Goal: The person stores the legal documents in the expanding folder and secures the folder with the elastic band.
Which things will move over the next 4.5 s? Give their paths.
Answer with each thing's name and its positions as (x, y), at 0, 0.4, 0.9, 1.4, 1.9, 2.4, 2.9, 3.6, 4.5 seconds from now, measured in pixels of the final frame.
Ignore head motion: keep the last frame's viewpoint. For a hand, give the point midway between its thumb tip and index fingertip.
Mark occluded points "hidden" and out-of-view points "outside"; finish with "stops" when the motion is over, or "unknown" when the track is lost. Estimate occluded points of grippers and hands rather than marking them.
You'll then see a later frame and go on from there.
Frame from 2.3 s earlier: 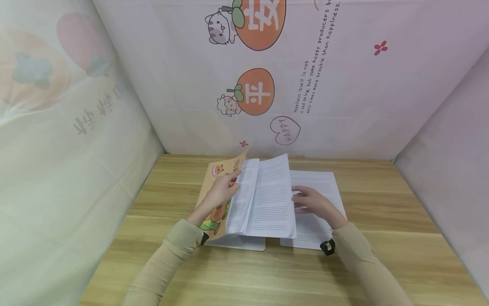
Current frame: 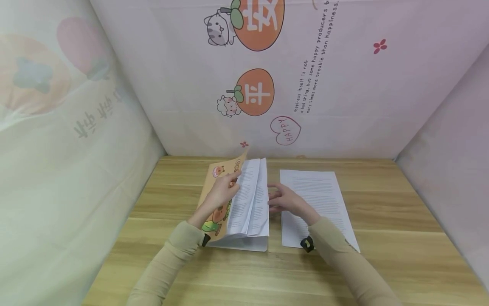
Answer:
right hand: (272, 194) (270, 196) (265, 197) (262, 197) (264, 199) (283, 198) (304, 199) (325, 201) (340, 205)

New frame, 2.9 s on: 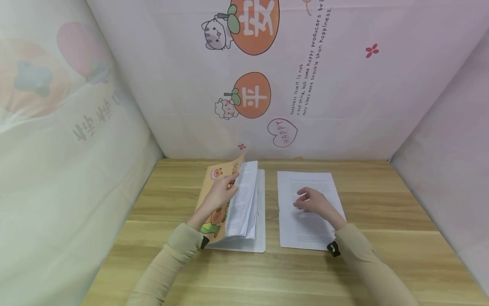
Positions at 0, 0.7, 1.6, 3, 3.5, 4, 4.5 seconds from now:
right hand: (301, 200) (322, 201) (336, 205) (342, 213) (342, 213) (349, 208) (348, 207)

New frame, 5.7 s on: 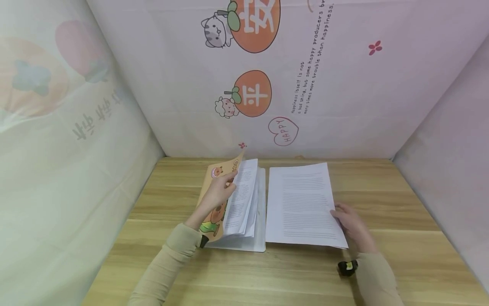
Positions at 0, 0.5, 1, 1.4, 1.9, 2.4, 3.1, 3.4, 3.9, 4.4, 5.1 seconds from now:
white printed document: (303, 205) (295, 204) (291, 203) (289, 203) (284, 203) (281, 204) (279, 202) (279, 201) (280, 200) (277, 197) (275, 198)
right hand: (335, 209) (328, 207) (324, 207) (323, 205) (316, 203) (310, 203) (309, 199) (309, 197) (309, 198) (306, 197) (303, 197)

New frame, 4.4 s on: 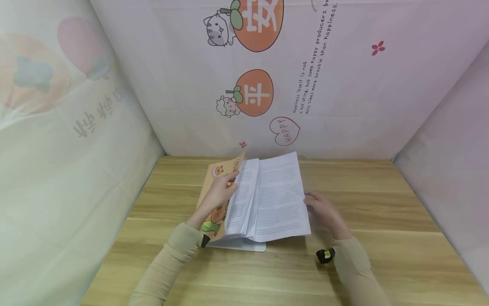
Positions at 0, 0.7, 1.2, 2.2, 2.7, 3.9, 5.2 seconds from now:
white printed document: (278, 197) (276, 198) (274, 197) (277, 199) (275, 197) (270, 201) (264, 202)
right hand: (307, 197) (304, 197) (301, 196) (305, 200) (302, 199) (293, 198) (281, 194)

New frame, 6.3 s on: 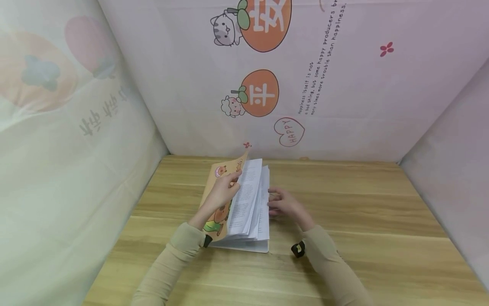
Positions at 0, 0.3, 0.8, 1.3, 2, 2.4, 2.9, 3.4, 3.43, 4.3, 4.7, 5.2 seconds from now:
orange cartoon expanding folder: (234, 206) (234, 205) (234, 206) (235, 206) (235, 205) (235, 205) (235, 206) (234, 205) (235, 205) (256, 208) stops
left hand: (245, 177) (245, 177) (245, 177) (246, 178) (257, 187) (263, 202) (256, 197) (237, 201) (237, 201) (258, 206) (261, 207) (261, 209)
right hand: (273, 198) (270, 199) (269, 199) (271, 201) (288, 203) (292, 203) (292, 204) (290, 205) (289, 206) (290, 203) (288, 202) (286, 204)

